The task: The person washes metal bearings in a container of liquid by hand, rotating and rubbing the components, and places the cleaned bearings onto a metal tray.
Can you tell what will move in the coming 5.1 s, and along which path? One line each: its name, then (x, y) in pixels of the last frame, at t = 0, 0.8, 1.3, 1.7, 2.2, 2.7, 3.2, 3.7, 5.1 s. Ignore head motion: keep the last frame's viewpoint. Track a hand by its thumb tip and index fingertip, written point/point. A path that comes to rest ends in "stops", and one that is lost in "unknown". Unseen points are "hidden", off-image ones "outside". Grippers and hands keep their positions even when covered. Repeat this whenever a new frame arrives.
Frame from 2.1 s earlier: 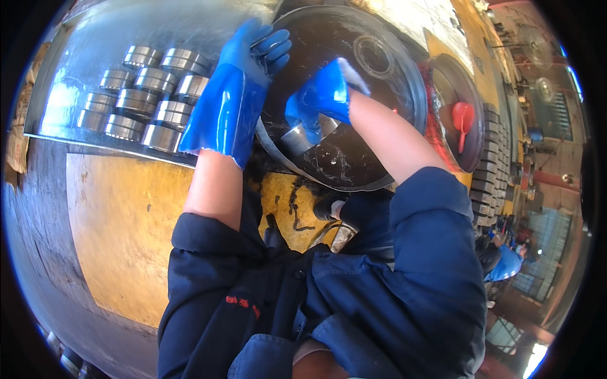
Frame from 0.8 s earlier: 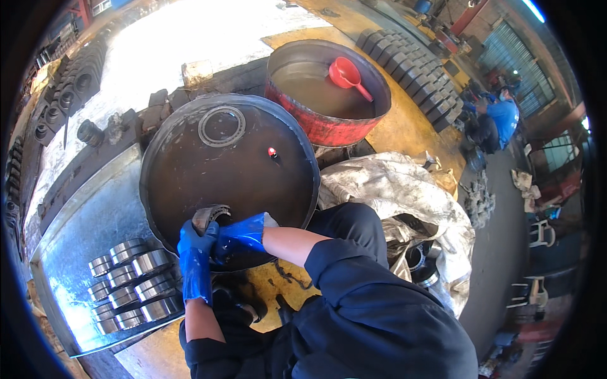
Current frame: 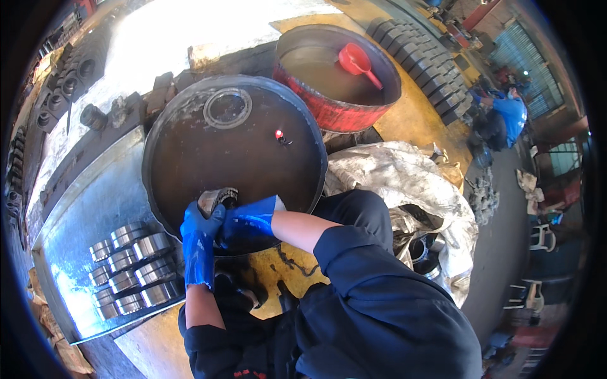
right hand: (213, 229)/(209, 230) (222, 226)/(221, 229) (212, 230)/(210, 227) (215, 226)/(211, 228) (224, 230)/(220, 236) (216, 221)/(210, 224) (215, 227)/(210, 227) (228, 229)/(223, 232) (228, 233)/(225, 236)

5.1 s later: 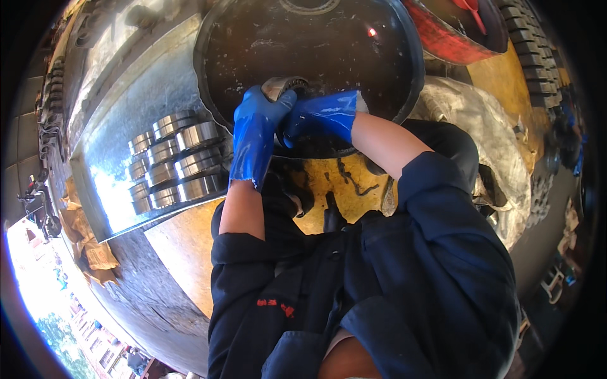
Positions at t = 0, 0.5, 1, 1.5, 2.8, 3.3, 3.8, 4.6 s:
steel roller bearing: (285, 92) (284, 92) (289, 93) (301, 86) (287, 91) (282, 93) (286, 91) (281, 93)
right hand: (287, 133)/(283, 136) (282, 127)/(276, 127) (277, 122)/(269, 119) (283, 130)/(274, 128) (285, 130)/(281, 132) (284, 135)/(279, 137) (281, 129)/(274, 127) (284, 136)/(276, 133)

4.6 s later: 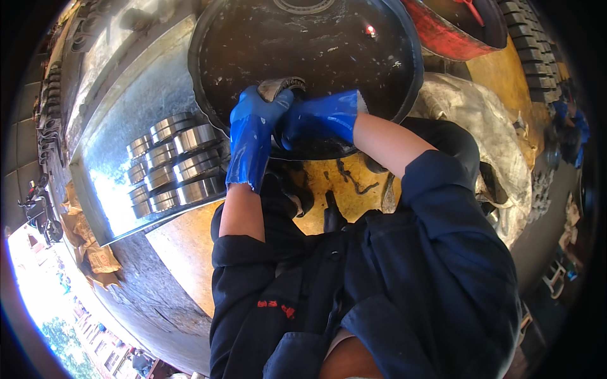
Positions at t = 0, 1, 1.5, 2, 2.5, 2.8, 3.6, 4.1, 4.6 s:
steel roller bearing: (282, 93) (287, 89) (285, 92) (307, 83) (284, 92) (284, 91) (284, 91) (285, 90) (290, 89)
right hand: (285, 136)/(277, 133) (280, 131)/(275, 131) (286, 136)/(280, 139) (286, 130)/(278, 127) (274, 128)/(266, 120) (285, 134)/(277, 132) (288, 143)/(283, 135) (286, 135)/(280, 137) (278, 121)/(270, 120)

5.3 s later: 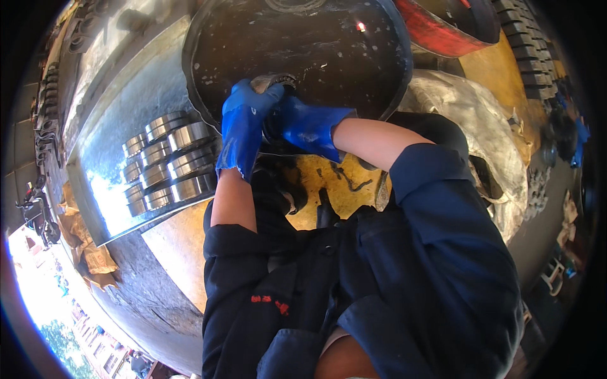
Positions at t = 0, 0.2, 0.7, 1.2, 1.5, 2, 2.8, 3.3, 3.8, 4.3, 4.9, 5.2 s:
steel roller bearing: (274, 91) (277, 91) (273, 101) (264, 102) (260, 102) (269, 101) (266, 103) (262, 100) (281, 86) (306, 73) (318, 99) (320, 98)
left hand: (279, 86)/(254, 86) (282, 88)/(255, 87) (263, 91)/(259, 91) (261, 98)/(266, 100) (248, 119)/(255, 98) (259, 102)/(263, 95) (259, 101)/(260, 96) (260, 100)/(263, 104) (244, 87)/(267, 86) (236, 72)/(266, 62) (257, 93)/(294, 87) (265, 90)/(296, 82)
right hand: (258, 127)/(250, 120) (275, 134)/(261, 125) (275, 115)/(259, 112) (272, 117)/(261, 109) (272, 119)/(264, 114) (273, 109)/(261, 110) (275, 102)/(261, 107) (278, 126)/(267, 118) (266, 109)/(274, 107) (276, 110)/(286, 111) (302, 127)/(308, 131) (307, 131)/(310, 128)

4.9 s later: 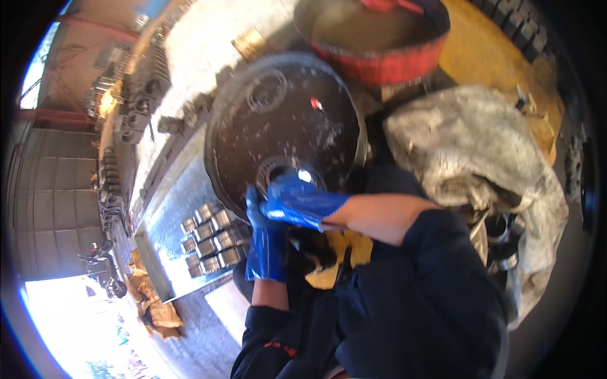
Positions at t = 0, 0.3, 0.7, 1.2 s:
right hand: (268, 208)/(279, 208) (274, 209)/(285, 205) (272, 202)/(283, 193) (270, 204)/(285, 202)

